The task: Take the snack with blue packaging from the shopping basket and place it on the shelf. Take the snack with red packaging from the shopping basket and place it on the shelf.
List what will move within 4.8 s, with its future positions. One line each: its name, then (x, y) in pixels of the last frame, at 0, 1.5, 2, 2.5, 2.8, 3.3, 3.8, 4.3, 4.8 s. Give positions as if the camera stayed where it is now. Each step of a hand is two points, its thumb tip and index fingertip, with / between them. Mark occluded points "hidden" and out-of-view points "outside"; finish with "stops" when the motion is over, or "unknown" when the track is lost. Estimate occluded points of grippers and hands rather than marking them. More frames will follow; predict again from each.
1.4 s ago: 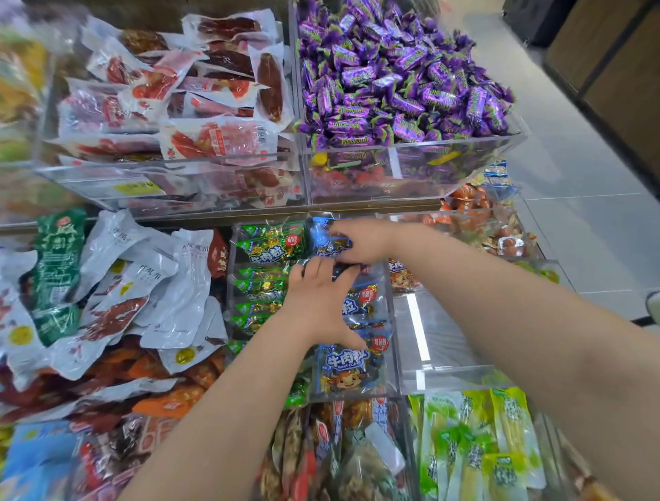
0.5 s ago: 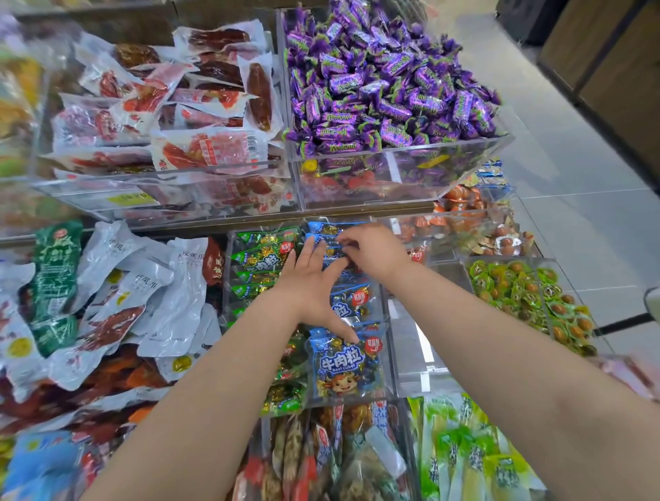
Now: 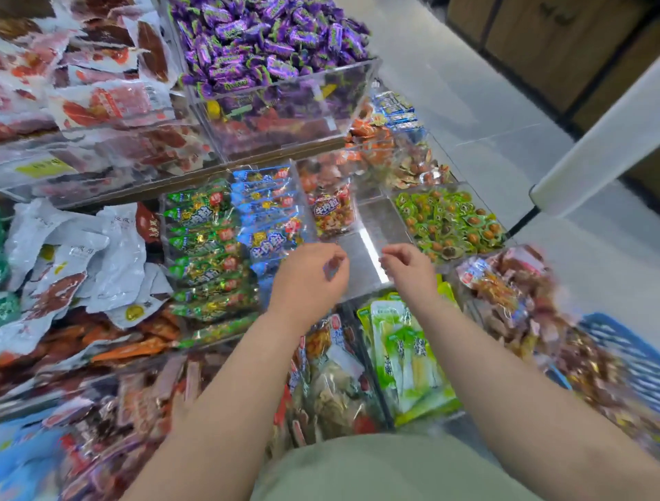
red beef cube snack packet: hidden (622, 439) (622, 439) (622, 439) (622, 439) (651, 445) (632, 408) (620, 398) (642, 396)
red beef cube snack packet: hidden (657, 437) (657, 437) (657, 437) (657, 437) (657, 437) (658, 438) (642, 445) (642, 397)
left hand: (343, 260)/(344, 266) (503, 479)/(508, 495) (583, 403)/(589, 411) (611, 377)/(616, 381) (586, 384)/(578, 388) (617, 392)/(608, 392) (645, 401)/(612, 388) (621, 399)/(607, 390) (644, 373)/(659, 390)
right hand: (382, 259)/(379, 255) outside outside outside (641, 451)/(626, 468) (647, 452)/(657, 462) outside outside outside

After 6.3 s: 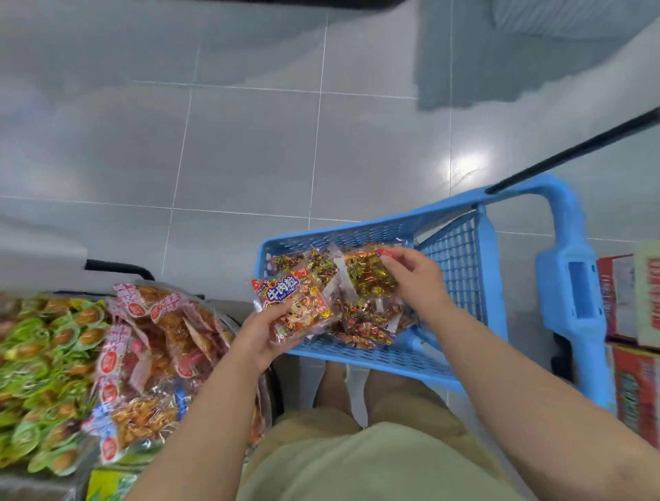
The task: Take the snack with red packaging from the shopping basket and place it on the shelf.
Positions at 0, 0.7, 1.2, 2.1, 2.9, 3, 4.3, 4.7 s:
red beef cube snack packet: (295, 303) (203, 459) outside outside outside outside outside outside
red beef cube snack packet: (366, 274) (235, 402) outside outside outside outside outside outside
left hand: (293, 306)/(291, 303) (216, 467)/(194, 459) outside outside outside outside outside outside
right hand: (381, 258)/(378, 257) (270, 395)/(240, 382) outside outside outside outside outside outside

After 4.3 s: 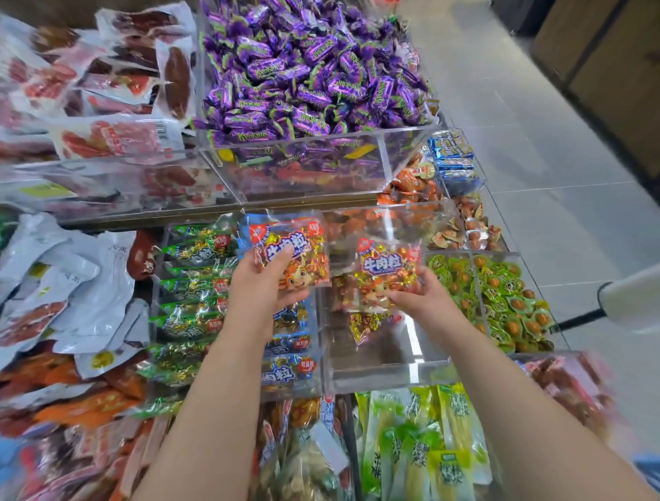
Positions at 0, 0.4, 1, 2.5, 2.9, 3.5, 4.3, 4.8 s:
red beef cube snack packet: (291, 254) (283, 250) (282, 242) (283, 242) (284, 243) (356, 258) (352, 280) (350, 281)
red beef cube snack packet: (387, 273) (367, 273) (351, 257) (352, 251) stops
red beef cube snack packet: (369, 324) (369, 324) (369, 324) (353, 277) (355, 283) (354, 277) (352, 270) (352, 270)
left hand: (288, 248)/(281, 246) (278, 249)/(273, 249) (273, 245)/(272, 240) (275, 243)/(274, 240) (277, 242)/(275, 239) (342, 244)/(334, 251) (327, 276)/(292, 232) (325, 276)/(292, 233)
right hand: (387, 296)/(398, 268) (379, 293)/(381, 274) (362, 267)/(372, 257) (342, 276)/(370, 257) (342, 285)/(387, 251) (355, 282)/(356, 255) (338, 298)/(376, 257) (338, 303)/(375, 252)

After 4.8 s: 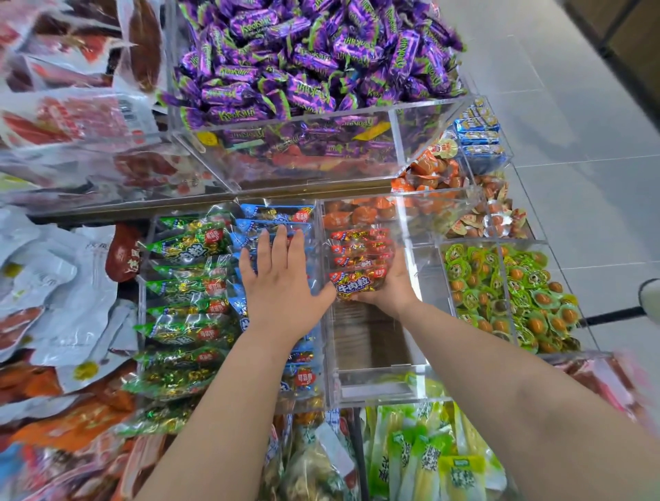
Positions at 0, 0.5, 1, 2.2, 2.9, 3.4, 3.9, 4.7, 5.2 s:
left hand: (330, 276)/(292, 226) (330, 276)/(293, 226) (373, 310)/(377, 280) outside outside outside outside outside outside
right hand: (345, 300)/(386, 242) (367, 307)/(415, 249) (425, 314)/(425, 303) outside outside outside outside outside outside

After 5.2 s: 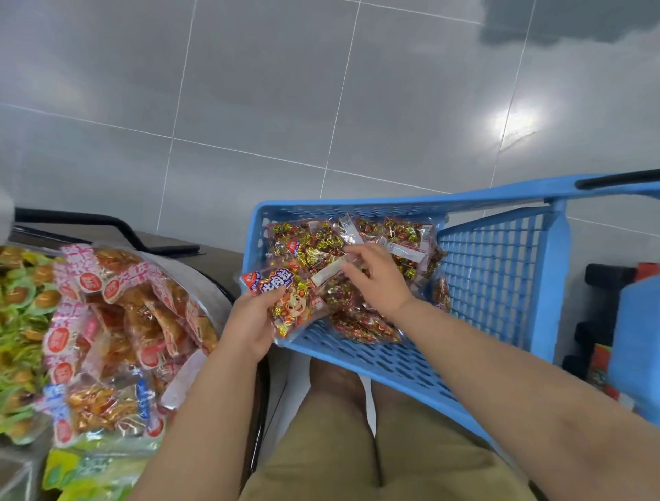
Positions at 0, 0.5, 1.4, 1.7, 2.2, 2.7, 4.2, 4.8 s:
red beef cube snack packet: (286, 296) (267, 292) (269, 309) (257, 305) hidden hidden hidden hidden
red beef cube snack packet: (322, 244) (318, 250) (292, 296) (278, 295) (279, 298) outside outside outside
red beef cube snack packet: hidden hidden (343, 239) (338, 243) (326, 277) (226, 416) outside outside
left hand: (288, 291)/(290, 280) (273, 287)/(271, 277) (283, 283)/(274, 277) (269, 279)/(262, 277) (265, 285)/(274, 276) outside/(142, 490) outside outside
right hand: (339, 264)/(341, 247) (314, 260)/(338, 241) (347, 243)/(365, 223) (338, 248)/(359, 238) (322, 308)/(318, 277) (201, 485)/(230, 369) outside outside

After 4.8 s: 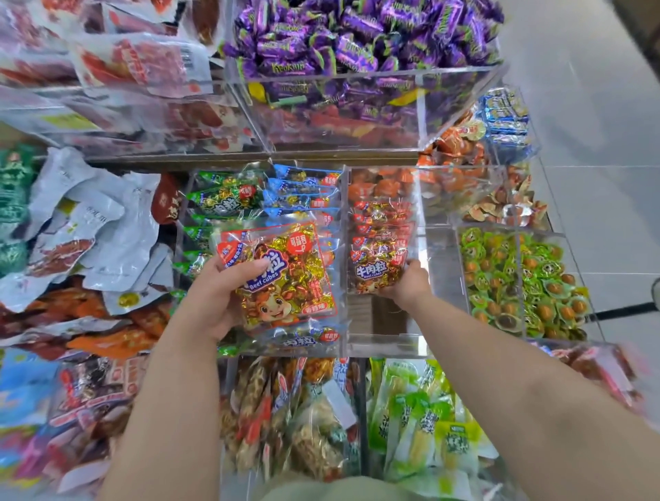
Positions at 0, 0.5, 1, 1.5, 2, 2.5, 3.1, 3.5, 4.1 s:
red beef cube snack packet: hidden hidden (334, 269) (314, 256) (318, 256) (366, 270) (390, 299) (376, 289) (382, 297)
red beef cube snack packet: (279, 274) (363, 267) (399, 275) (381, 278) (380, 274) (379, 259) stops
red beef cube snack packet: (377, 263) (379, 258) (380, 252) (382, 245) stops
left hand: (265, 269)/(271, 254) (368, 259)/(357, 238) (361, 225)/(352, 238) (311, 220)/(305, 228) (312, 250)/(312, 236) (353, 254)/(361, 249) (359, 271)/(329, 223) (349, 269)/(328, 221) (348, 265)/(329, 221)
right hand: (370, 290)/(402, 267) (407, 248)/(407, 260) (412, 299)/(417, 278) (383, 288)/(397, 277) (374, 293)/(392, 294) (415, 248)/(406, 262) (391, 318)/(404, 289) (367, 298)/(405, 278) (390, 256)/(410, 257)

